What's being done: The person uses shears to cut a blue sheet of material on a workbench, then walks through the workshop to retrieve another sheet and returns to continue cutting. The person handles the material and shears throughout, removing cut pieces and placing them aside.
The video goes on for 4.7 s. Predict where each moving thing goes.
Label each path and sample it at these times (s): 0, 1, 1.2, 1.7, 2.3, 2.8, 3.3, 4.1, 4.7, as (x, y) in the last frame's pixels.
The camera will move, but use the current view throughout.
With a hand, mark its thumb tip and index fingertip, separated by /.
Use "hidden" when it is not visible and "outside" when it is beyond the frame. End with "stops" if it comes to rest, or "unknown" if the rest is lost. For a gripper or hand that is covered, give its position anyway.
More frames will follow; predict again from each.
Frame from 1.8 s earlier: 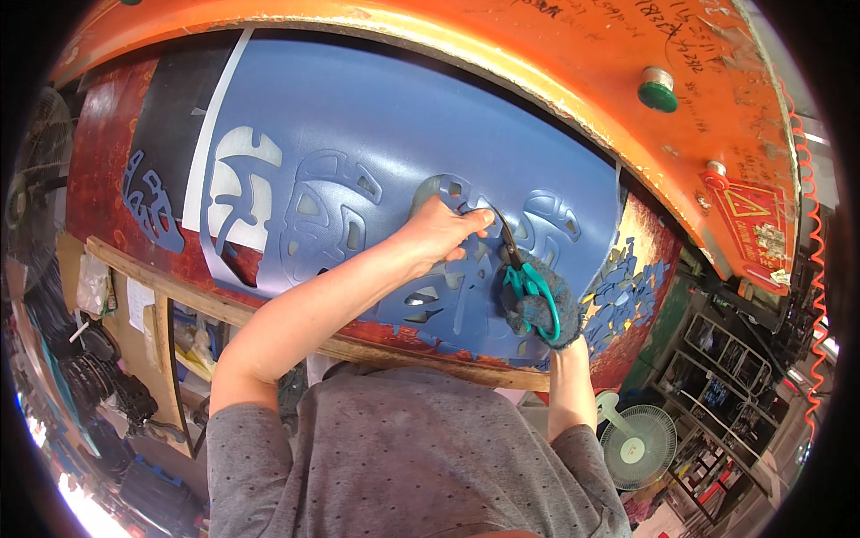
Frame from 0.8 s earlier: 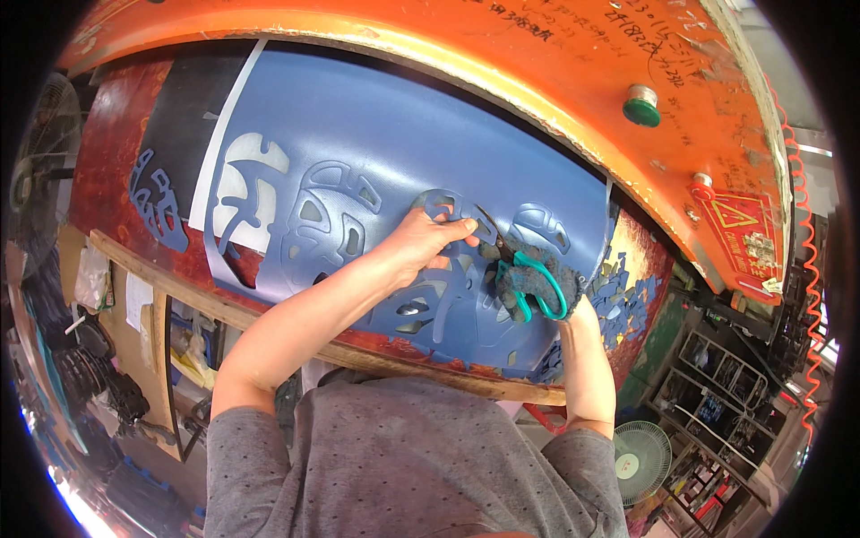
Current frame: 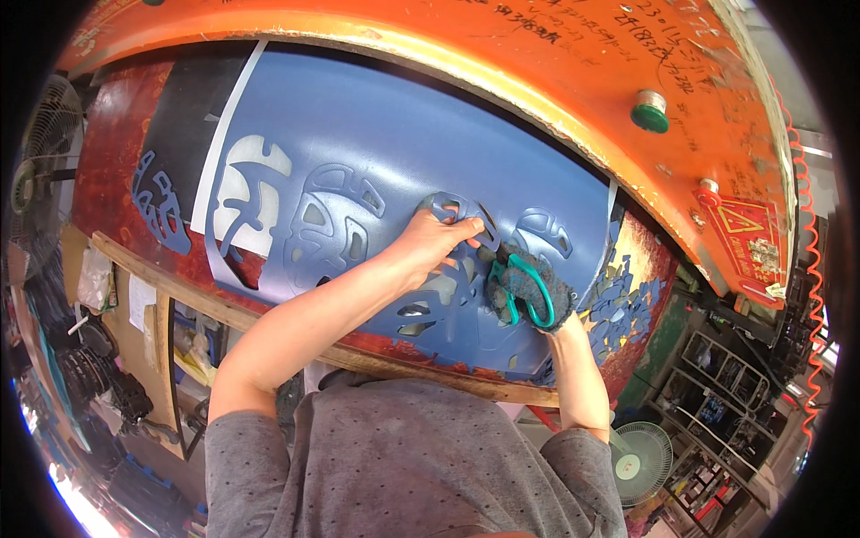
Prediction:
teal-handled shears: (507, 264) (515, 252) (562, 259) (557, 249) (552, 250) (546, 260) (496, 252) (504, 249) (486, 234)
blue perforated cut-out piece: (443, 269) (437, 270) (433, 268) (404, 264) (402, 263) (402, 268) (412, 268) stops
left hand: (487, 220)/(479, 228) (479, 231)/(472, 237) (472, 229)/(468, 241) (442, 209)/(445, 221) (425, 204)/(439, 202) (433, 206)/(439, 221) (428, 222)/(435, 239) (429, 226)/(438, 242) (430, 229)/(439, 245)
right hand: (505, 270)/(496, 273) (525, 263)/(500, 252) (548, 272)/(556, 243) (474, 213)/(489, 174) (555, 267)/(577, 247) (550, 280)/(566, 250) (508, 252)/(496, 238) (521, 239)/(501, 248) (501, 236)/(478, 239)

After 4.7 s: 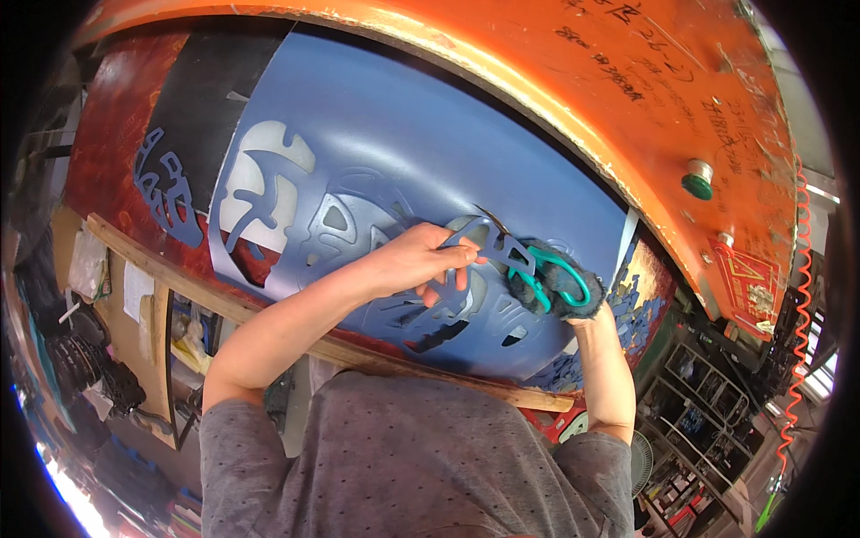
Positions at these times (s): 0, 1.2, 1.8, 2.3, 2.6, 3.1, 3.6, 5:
teal-handled shears: (527, 260) (522, 247) (568, 259) (574, 277) stops
large blue sheet: (422, 175) (422, 175) (422, 175) (422, 175) (422, 175) (422, 175) (422, 175) (449, 188)
blue perforated cut-out piece: (450, 289) (440, 293) (165, 250) (158, 166) (185, 176) (161, 181) (167, 190) (167, 190)
blue perforated cut-out piece: (348, 225) (348, 225) (348, 225) (348, 225) (348, 225) (348, 225) (376, 225) (401, 271)
left hand: (478, 253)/(478, 264) (460, 253)/(463, 262) (107, 296)/(117, 256) (91, 159)/(109, 128) (162, 148)/(179, 142) (127, 155)/(120, 141) (319, 256)/(316, 241) (391, 210)/(383, 200)
right hand: (544, 265)/(516, 262) (527, 276)/(511, 238) (570, 278)/(583, 252) (296, 286)/(299, 252) (183, 251)/(181, 210) (189, 267)/(182, 238) (342, 282)/(353, 277) (390, 128)/(392, 91)

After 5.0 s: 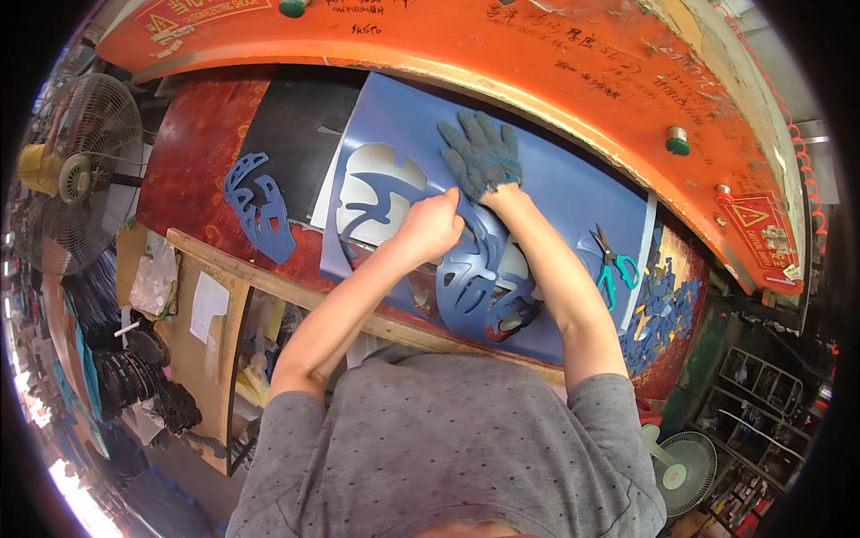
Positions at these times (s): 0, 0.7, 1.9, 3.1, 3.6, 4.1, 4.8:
teal-handled shears: (611, 262) (611, 262) (611, 262) (612, 272) (520, 197) (540, 239) (481, 277)
large blue sheet: (500, 202) (483, 183) (496, 184) (479, 208) stops
blue perforated cut-out piece: (470, 269) (429, 257) (438, 267) (454, 270) (448, 269) (435, 266) (431, 270)
left hand: (459, 216)/(451, 211) (444, 199)/(453, 210) (456, 209)/(459, 219) (485, 230)/(485, 237) (461, 236)/(468, 244) (456, 221)/(453, 230) (432, 224)/(448, 231)
right hand: (451, 156)/(448, 128) (454, 210)/(462, 195) (462, 204)/(474, 202) (618, 288)/(625, 281) (522, 219)/(531, 196) (554, 244)/(539, 230) (503, 283)/(467, 284)

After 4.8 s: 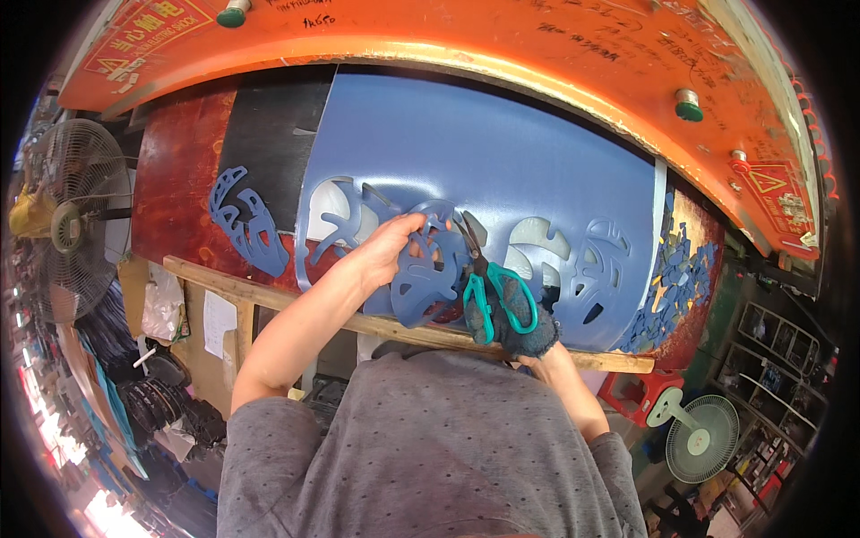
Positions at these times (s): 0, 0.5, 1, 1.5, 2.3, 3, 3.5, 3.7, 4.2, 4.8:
teal-handled shears: (482, 272) (484, 250) (495, 244) (502, 231) (488, 223) (484, 225) (483, 223) (490, 220) (495, 218) (490, 212)
left hand: (425, 217)/(443, 222) (437, 224)/(457, 233) (441, 226)/(458, 233) (444, 228)/(459, 238) (431, 216)/(454, 231) stops
right hand: (506, 279)/(468, 280) (531, 254)/(482, 249) (521, 242)/(497, 236) (516, 219)/(497, 215) (492, 226)/(477, 220) (486, 235)/(478, 229) (496, 244)/(466, 223) (512, 247)/(476, 218) (513, 248)/(483, 220) (510, 242)/(470, 215)

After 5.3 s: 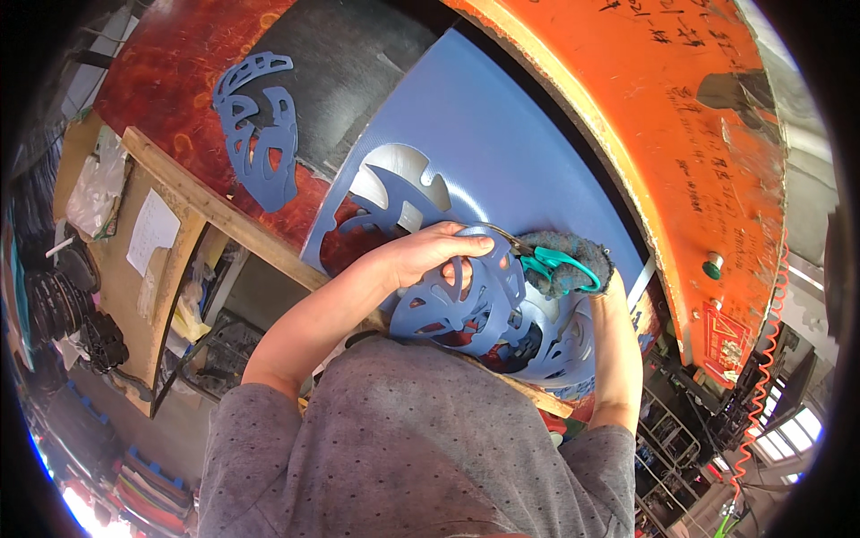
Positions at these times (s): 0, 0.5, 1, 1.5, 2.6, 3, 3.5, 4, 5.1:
teal-handled shears: (532, 254) (541, 261) (569, 299) (579, 290) (579, 290) (560, 266) (559, 269) (537, 349) (555, 355)
blue perforated cut-out piece: (465, 289) (467, 304) (512, 315) (544, 309) (493, 313) (504, 323) (481, 314) (499, 317) (512, 322)
left hand: (494, 241)/(501, 263) (502, 270)/(509, 269) (533, 272)/(540, 281) (544, 331)/(520, 304) (504, 296)/(509, 287) (541, 316)/(542, 297) (541, 272)/(527, 276) (559, 268)/(547, 276) (571, 274)/(556, 281)
right hand: (543, 286)/(516, 244) (544, 281)/(539, 250) (569, 309)/(583, 292) (535, 323)/(566, 289) (566, 346)/(572, 333) (545, 282)/(564, 269) (557, 282)/(572, 266) (528, 363)/(537, 336) (565, 355)/(531, 338)

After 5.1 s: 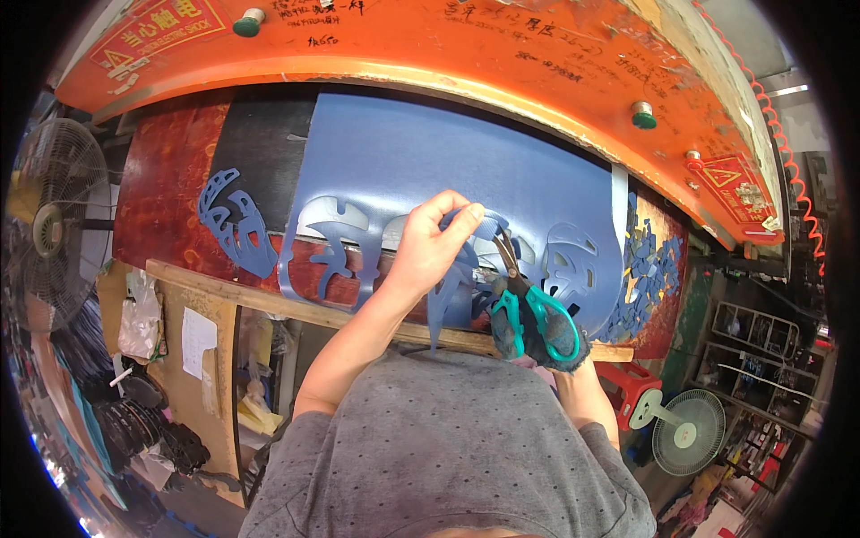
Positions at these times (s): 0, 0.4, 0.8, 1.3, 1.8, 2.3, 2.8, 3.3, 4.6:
teal-handled shears: (520, 289) (533, 280) (534, 290) (522, 302) (511, 305) (510, 305) (544, 298) (519, 304) (513, 297)
blue perforated cut-out piece: (454, 276) (461, 267) (477, 264) (451, 282) (442, 284) (434, 284) (412, 273) (452, 274) (458, 273)
left hand: (480, 209)/(475, 223) (489, 249)/(478, 247) (502, 271)/(510, 216) (484, 282)/(507, 261) (470, 291)/(484, 275) (462, 282)/(481, 259) (447, 243)/(452, 208) (465, 248)/(460, 199) (474, 270)/(464, 226)
right hand: (532, 285)/(495, 286) (550, 279)/(510, 276) (549, 288)/(512, 293) (533, 299)/(495, 291) (516, 309)/(491, 301) (536, 298)/(494, 299) (552, 303)/(508, 304) (538, 299)/(500, 299) (540, 294)/(499, 302)

